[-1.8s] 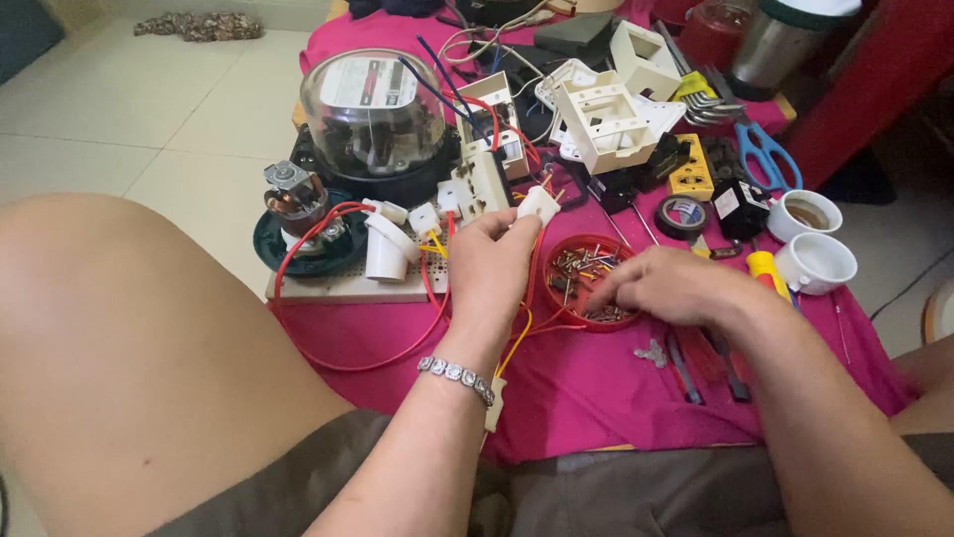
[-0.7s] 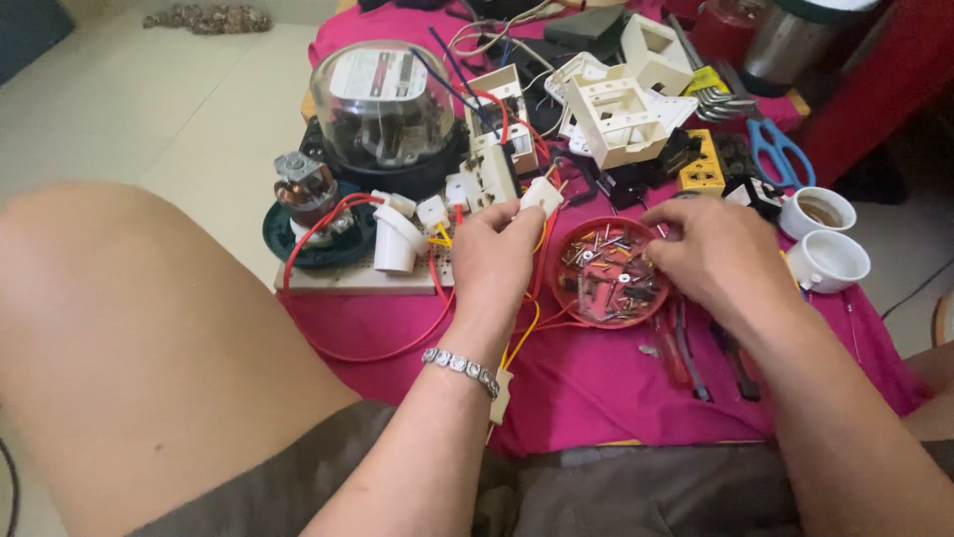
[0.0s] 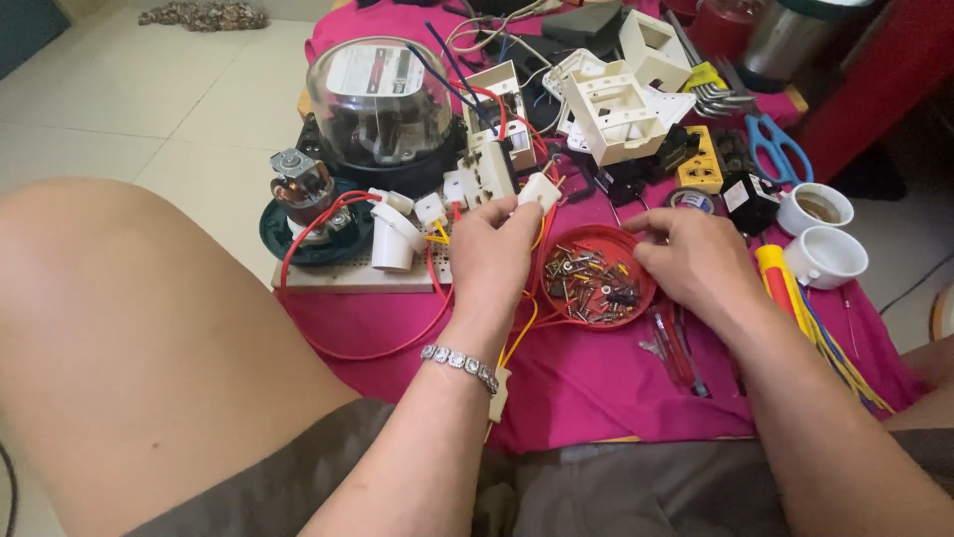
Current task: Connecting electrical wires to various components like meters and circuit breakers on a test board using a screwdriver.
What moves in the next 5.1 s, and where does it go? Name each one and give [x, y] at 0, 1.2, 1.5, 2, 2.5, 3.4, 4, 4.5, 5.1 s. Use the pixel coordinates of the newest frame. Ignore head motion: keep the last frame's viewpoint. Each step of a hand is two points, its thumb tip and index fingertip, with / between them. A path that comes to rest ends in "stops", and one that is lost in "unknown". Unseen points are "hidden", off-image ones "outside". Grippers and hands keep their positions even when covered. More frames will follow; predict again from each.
left hand: [533, 216]/[529, 208] [527, 211]/[520, 203] [528, 210]/[520, 205] [528, 211]/[520, 205] [527, 211]/[519, 204] [524, 209]/[518, 202] [527, 209]/[520, 205] [531, 211]/[524, 207] [558, 215]/[550, 210]
right hand: [645, 253]/[625, 234] [641, 264]/[628, 245] [636, 263]/[626, 242] [637, 244]/[632, 227] [639, 248]/[632, 241] [623, 237]/[626, 249] [570, 259]/[575, 253] [577, 252]/[581, 249] [585, 209]/[580, 194]

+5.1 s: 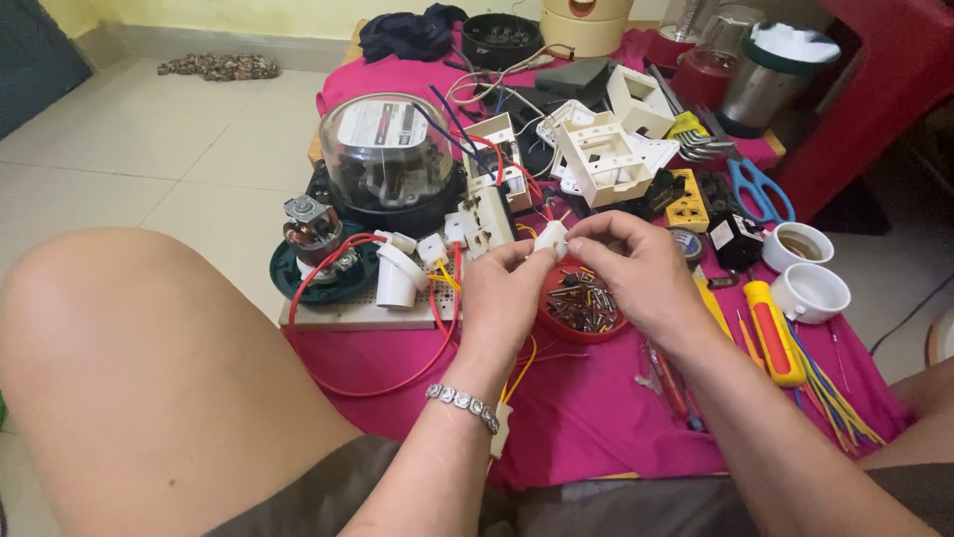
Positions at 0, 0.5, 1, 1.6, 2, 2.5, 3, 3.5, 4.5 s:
white plug with red wires: [552, 240] [553, 239] [553, 238] [558, 237] [564, 236] [565, 233] [524, 230] [522, 230] [510, 235]
long screwdriver with red handle: [654, 349] [654, 349] [654, 349] [654, 349] [654, 349] [654, 349] [654, 349] [653, 339] [693, 335]
left hand: [553, 257]/[545, 252] [556, 260]/[547, 253] [556, 258]/[549, 252] [561, 253]/[550, 248] [567, 254]/[553, 246] [571, 257]/[553, 244] [523, 249]/[511, 239] [522, 247]/[505, 237] [516, 255]/[497, 240]
right hand: [579, 250]/[573, 236] [567, 253]/[563, 239] [570, 252]/[563, 240] [570, 248]/[575, 233] [566, 242]/[600, 211] [567, 239]/[584, 217] [704, 306]/[696, 308] [652, 350]/[663, 343] [664, 363]/[647, 329]

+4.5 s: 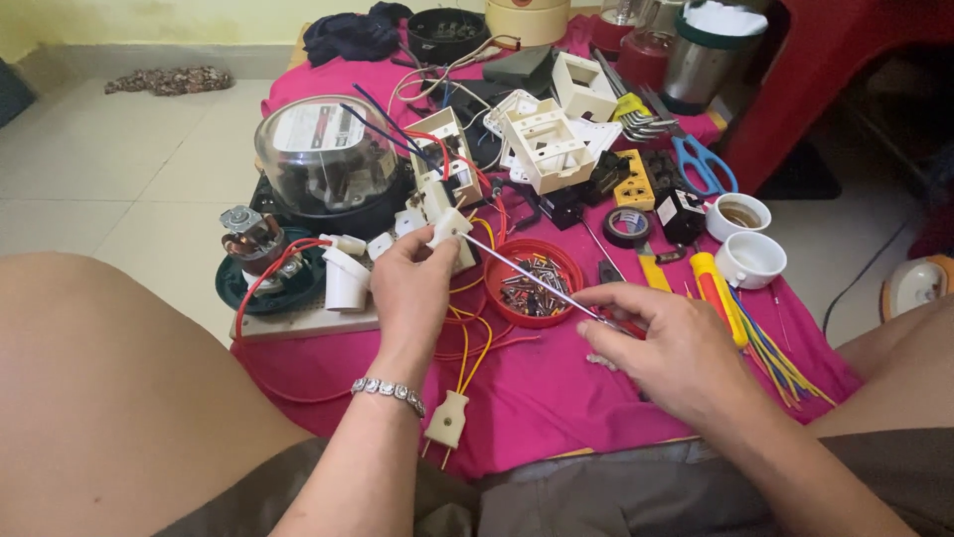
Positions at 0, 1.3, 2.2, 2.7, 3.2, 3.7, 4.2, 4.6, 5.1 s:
right hand: [597, 338]/[580, 308] [593, 337]/[586, 307] [584, 344]/[603, 318] [586, 347]/[602, 327] [587, 343]/[604, 320] [594, 347]/[610, 324] [601, 338]/[618, 319] [601, 313]/[606, 315] [613, 310]/[602, 326]

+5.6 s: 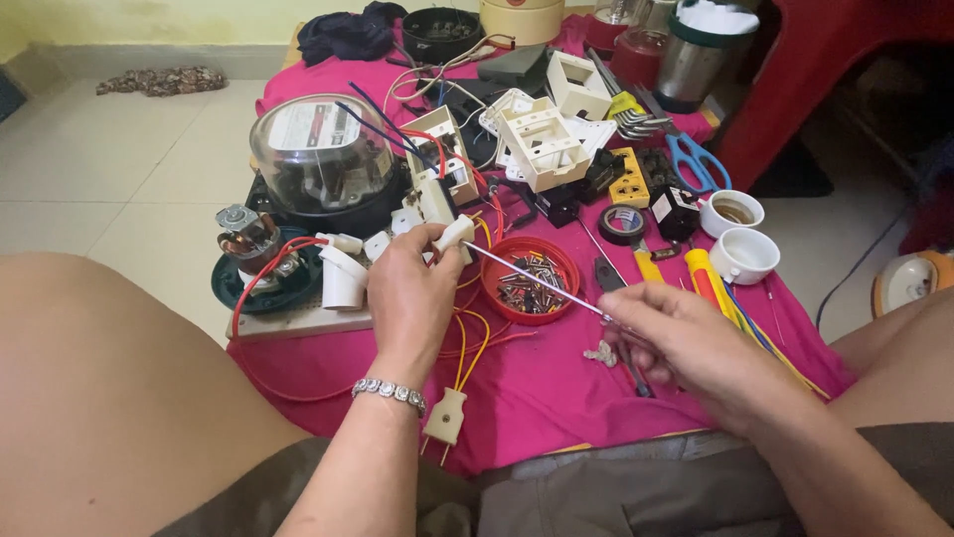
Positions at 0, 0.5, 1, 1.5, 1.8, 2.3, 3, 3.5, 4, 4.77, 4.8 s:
long screwdriver with red handle: [583, 304] [585, 305] [585, 304] [584, 307] [585, 304] [577, 309] [568, 319] [569, 323] [566, 323] [572, 331] [572, 330]
right hand: [613, 299]/[608, 312] [603, 319]/[607, 315] [602, 322]/[609, 309] [596, 331]/[600, 314] [617, 305]/[605, 312] [589, 344]/[578, 304] [597, 320]/[564, 318] [599, 332]/[561, 321] [586, 344]/[558, 313] [594, 337]/[546, 321] [595, 336]/[546, 321]

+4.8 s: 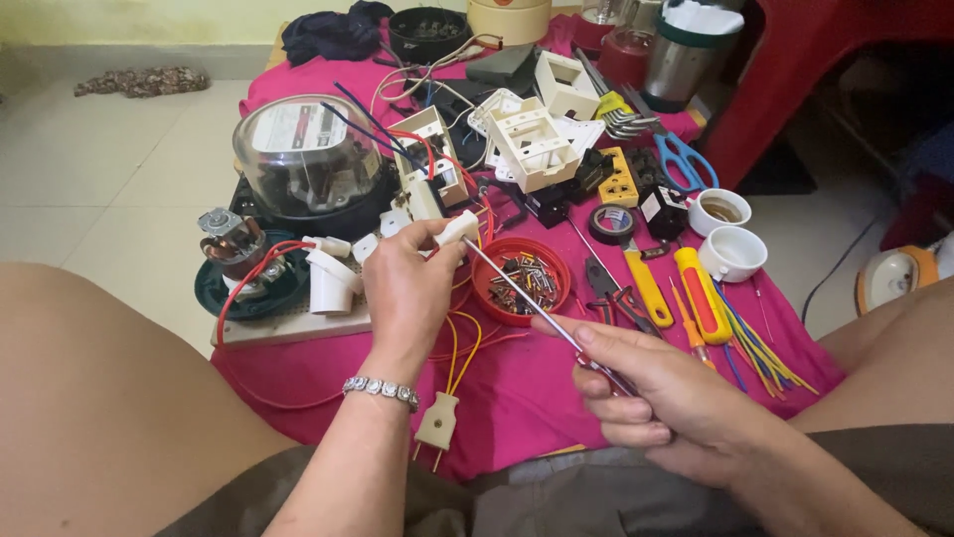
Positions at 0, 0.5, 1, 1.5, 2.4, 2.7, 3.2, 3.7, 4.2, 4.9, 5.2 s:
white plug with red wires: [458, 228] [368, 191] [371, 192] [392, 194] [383, 208] stops
red dish of screws: [520, 280] [520, 280] [520, 280] [520, 280] [541, 265] [539, 262] [532, 262] stops
long screwdriver with red handle: [563, 333] [622, 263] [641, 273] [598, 213] stops
cream socket strip with yellow wires: [423, 204] [423, 204] [423, 204] [423, 204] [426, 174] [428, 180] [420, 169] [422, 186] [420, 200] [414, 196] [413, 208]
left hand: [455, 249]/[446, 226] [377, 204]/[363, 200] [380, 200]/[355, 188] [404, 213]/[381, 159] [446, 253]/[453, 198] [461, 261]/[457, 212] [439, 239]/[442, 188] [455, 245]/[426, 182] [459, 254]/[436, 196] [430, 247]/[445, 224] [436, 255]/[449, 254]
right hand: [587, 338]/[538, 323] [635, 275]/[613, 269] [643, 299]/[652, 257] [587, 285]/[588, 256] [582, 244]/[576, 233] [570, 237]/[570, 235] [569, 239]/[567, 237] [568, 247]/[559, 238] [574, 249]/[568, 241] stops

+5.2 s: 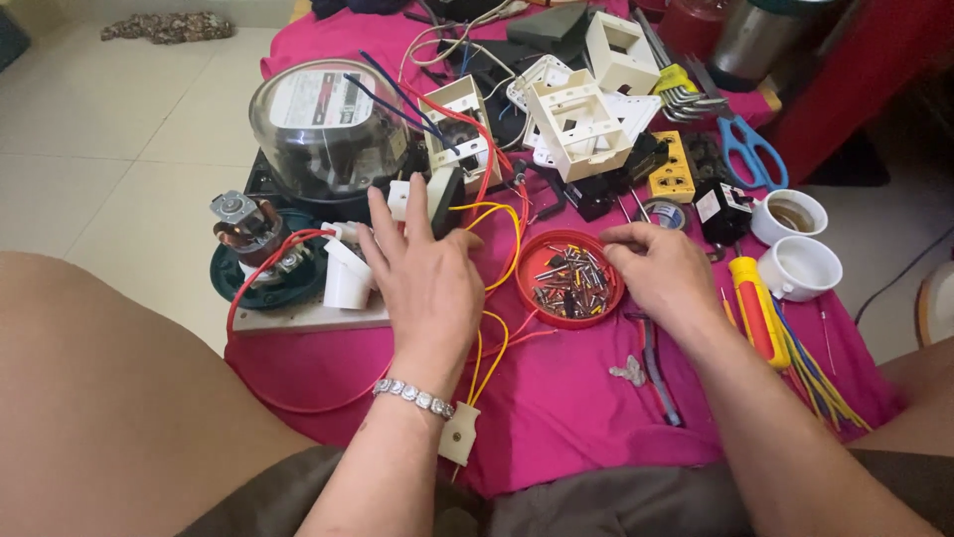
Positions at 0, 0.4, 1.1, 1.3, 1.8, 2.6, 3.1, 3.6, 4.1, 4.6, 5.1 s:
white plug with red wires: [401, 198] [401, 198] [407, 194] [430, 155] [434, 161] [440, 174] [443, 179] [440, 171] [456, 141] [405, 113] [376, 96]
cream socket strip with yellow wires: [441, 204] [439, 215] [439, 212] [445, 199] [452, 216] [466, 245] [474, 238] stops
left hand: [463, 255]/[477, 254] [525, 276]/[538, 260] [477, 258]/[495, 242] [459, 229]/[477, 212] [451, 218]/[461, 207] [455, 190]/[441, 174] [434, 247]/[419, 202] [471, 223]/[448, 191] [466, 181]/[453, 157] [377, 163]/[388, 146] [343, 156]/[345, 136]
right hand: [614, 255]/[607, 242] [614, 256]/[606, 242] [582, 258]/[577, 248] [525, 348]/[520, 323] [547, 353]/[547, 354] [564, 268]/[555, 258] [567, 271]/[558, 261] [551, 266]/[541, 230] [533, 262]/[536, 247] [575, 245]/[574, 233] [629, 216]/[619, 189]

